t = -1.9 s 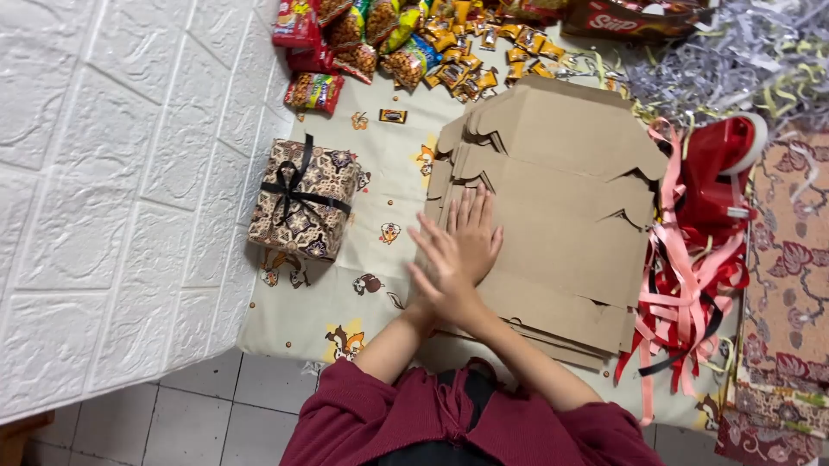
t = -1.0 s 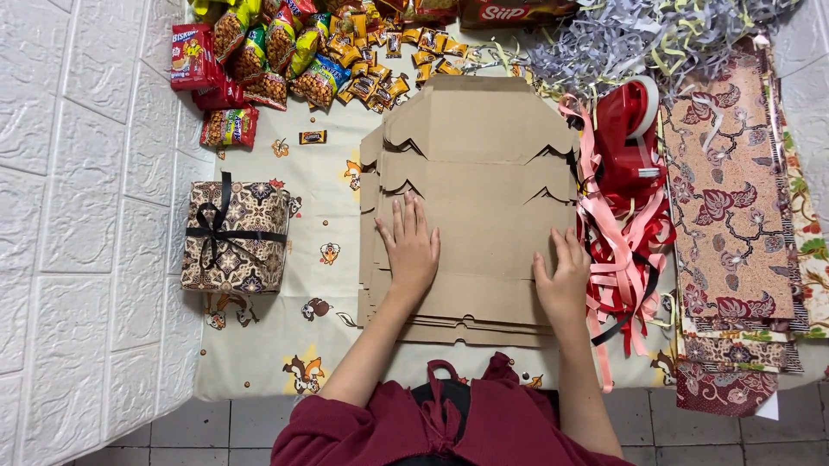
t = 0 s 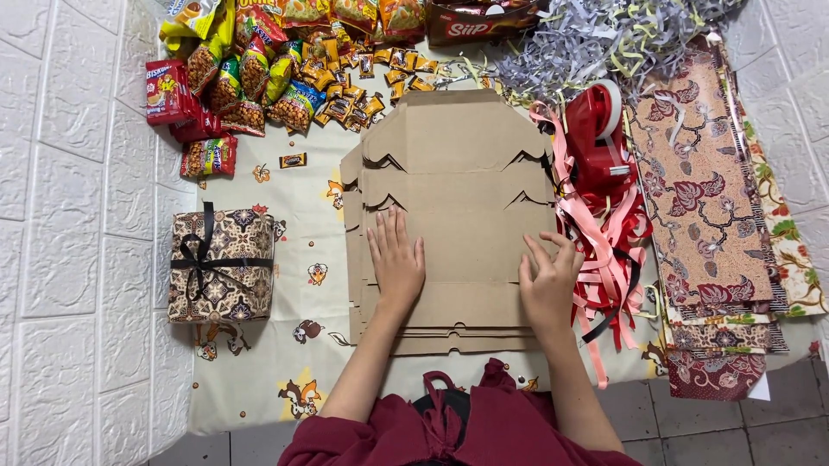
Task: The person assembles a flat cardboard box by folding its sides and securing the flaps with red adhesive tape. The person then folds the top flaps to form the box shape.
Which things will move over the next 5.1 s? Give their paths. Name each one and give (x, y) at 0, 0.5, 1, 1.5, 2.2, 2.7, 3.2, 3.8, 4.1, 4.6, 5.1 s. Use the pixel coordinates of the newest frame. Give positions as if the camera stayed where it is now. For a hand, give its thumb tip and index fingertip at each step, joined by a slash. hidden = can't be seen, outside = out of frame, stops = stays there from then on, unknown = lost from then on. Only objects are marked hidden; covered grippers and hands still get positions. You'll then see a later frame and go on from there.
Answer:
left hand: (421, 240)/(400, 213) (422, 231)/(397, 212) (419, 229)/(395, 210) (415, 230)/(395, 211) (384, 232)/(373, 220) (377, 223)/(362, 216) (379, 222)/(377, 218) (378, 244)/(371, 209) (375, 232)/(361, 200) (359, 243)/(351, 210) (361, 243)/(352, 212)
right hand: (527, 259)/(525, 239) (509, 259)/(524, 236) (505, 253)/(515, 230) (500, 248)/(515, 217) (513, 254)/(524, 224) (511, 249)/(518, 221) (511, 245)/(519, 219) (513, 243)/(521, 216) (522, 239)/(524, 217) (521, 249)/(536, 214) (508, 254)/(518, 218)

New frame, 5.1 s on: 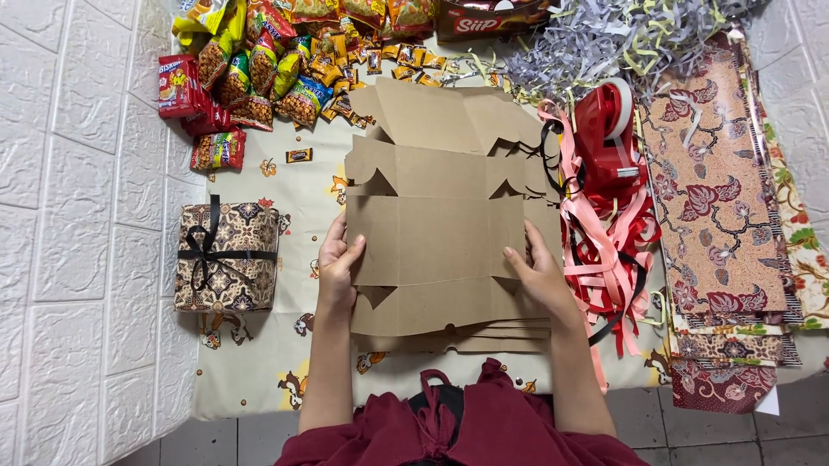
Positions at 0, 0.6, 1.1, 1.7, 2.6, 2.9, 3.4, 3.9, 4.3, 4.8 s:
brown cardboard box blank with red outer side: (443, 207) (462, 178) (472, 169) (467, 170) (468, 171) (468, 170) (469, 170) (469, 171) (469, 170) (458, 156)
left hand: (362, 238)/(354, 207) (376, 216)/(360, 190) (429, 219)/(434, 203) (461, 231)/(455, 204) stops
right hand: (511, 252)/(523, 217) (556, 218)/(573, 186) (521, 227)/(554, 189) (474, 239)/(487, 207) unknown

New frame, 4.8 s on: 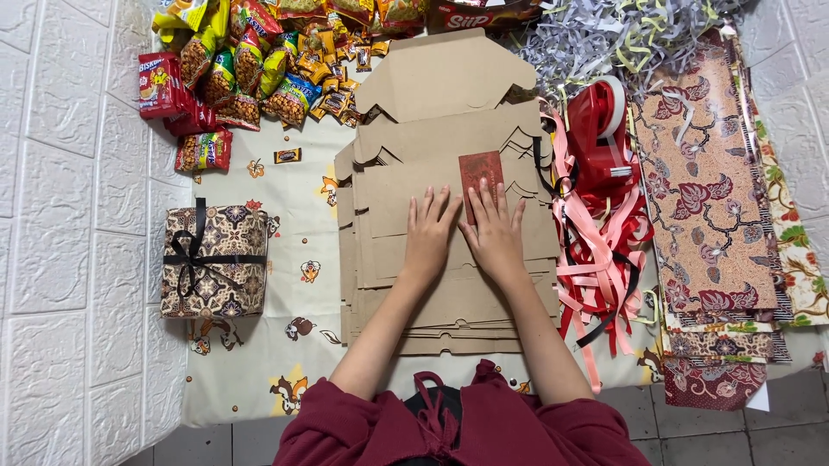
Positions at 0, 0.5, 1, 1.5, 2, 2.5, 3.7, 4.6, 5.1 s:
left hand: (450, 223)/(461, 198) (453, 224)/(469, 198) (454, 222)/(469, 198) (478, 236)/(469, 198) (475, 238)/(470, 198) (440, 215)/(446, 192) (456, 224)/(441, 189) (385, 223)/(391, 215) (390, 236)/(393, 226)
right hand: (460, 224)/(469, 190) (514, 217)/(525, 190) (543, 224)/(549, 196) (500, 229)/(494, 209) (472, 197)/(468, 168) (468, 196)/(469, 170) (473, 200)/(460, 173) (479, 201)/(444, 184) (479, 200)/(444, 183)

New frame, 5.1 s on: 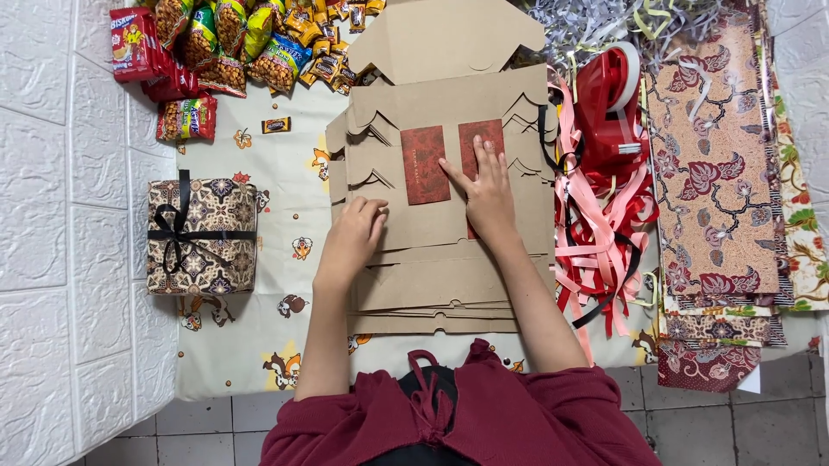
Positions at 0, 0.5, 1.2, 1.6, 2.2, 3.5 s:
brown cardboard box blank with red outer side: (451, 124) (448, 125) (453, 122) (449, 142) stops
left hand: (383, 216)/(387, 205) (427, 188)/(422, 167) (456, 169)/(438, 135) (462, 191)/(442, 157) stops
right hand: (477, 178)/(441, 160) (475, 178)/(439, 160) (480, 183)/(463, 146) (467, 196)/(461, 165) stops

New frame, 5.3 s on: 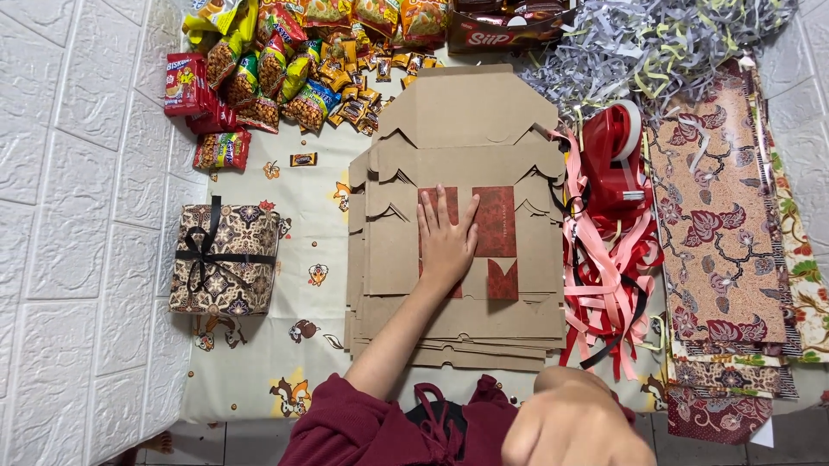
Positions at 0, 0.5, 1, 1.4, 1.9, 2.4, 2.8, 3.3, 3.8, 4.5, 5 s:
left hand: (474, 224)/(476, 195) (475, 225)/(477, 195) (474, 224)/(476, 194) (474, 222)/(476, 194) (477, 223)/(475, 195) (476, 224)/(475, 197) (477, 224)/(476, 196) (478, 216)/(479, 200) (477, 214)/(478, 199) (448, 177)/(399, 148) (459, 185)/(431, 156)
right hand: outside/(613, 455) (577, 406)/(585, 399) (514, 220)/(509, 198) (489, 231)/(492, 203) (491, 240)/(491, 216) (534, 184)/(578, 171) (498, 202)/(492, 161) (495, 198)/(490, 165) (487, 167)/(498, 144) (496, 161)/(506, 210) (497, 183)/(490, 166)

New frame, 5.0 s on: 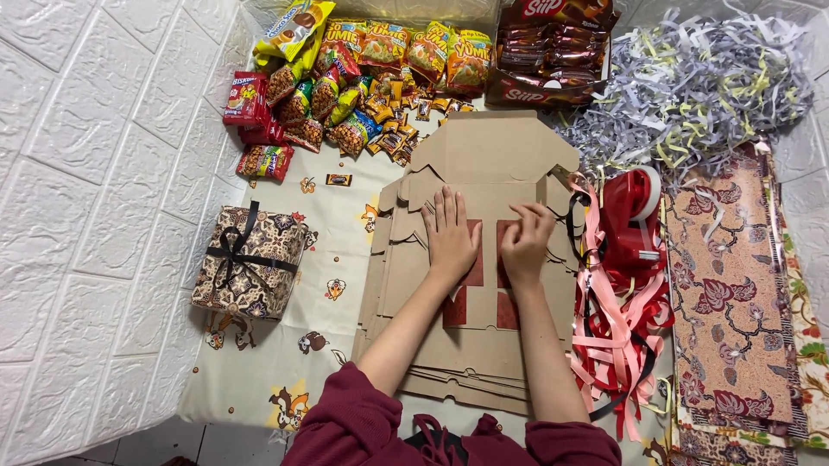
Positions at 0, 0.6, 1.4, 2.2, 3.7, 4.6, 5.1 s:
left hand: (481, 225)/(459, 194) (482, 226)/(460, 195) (482, 226)/(460, 198) (436, 216)/(419, 195) (477, 221)/(463, 197) (481, 218)/(466, 189) (481, 218)/(466, 190)
right hand: (518, 228)/(514, 211) (529, 229)/(553, 209) (527, 236)/(530, 194) (518, 230)/(523, 197) (500, 230)/(516, 201) (505, 232)/(515, 202) (506, 233)/(514, 203)

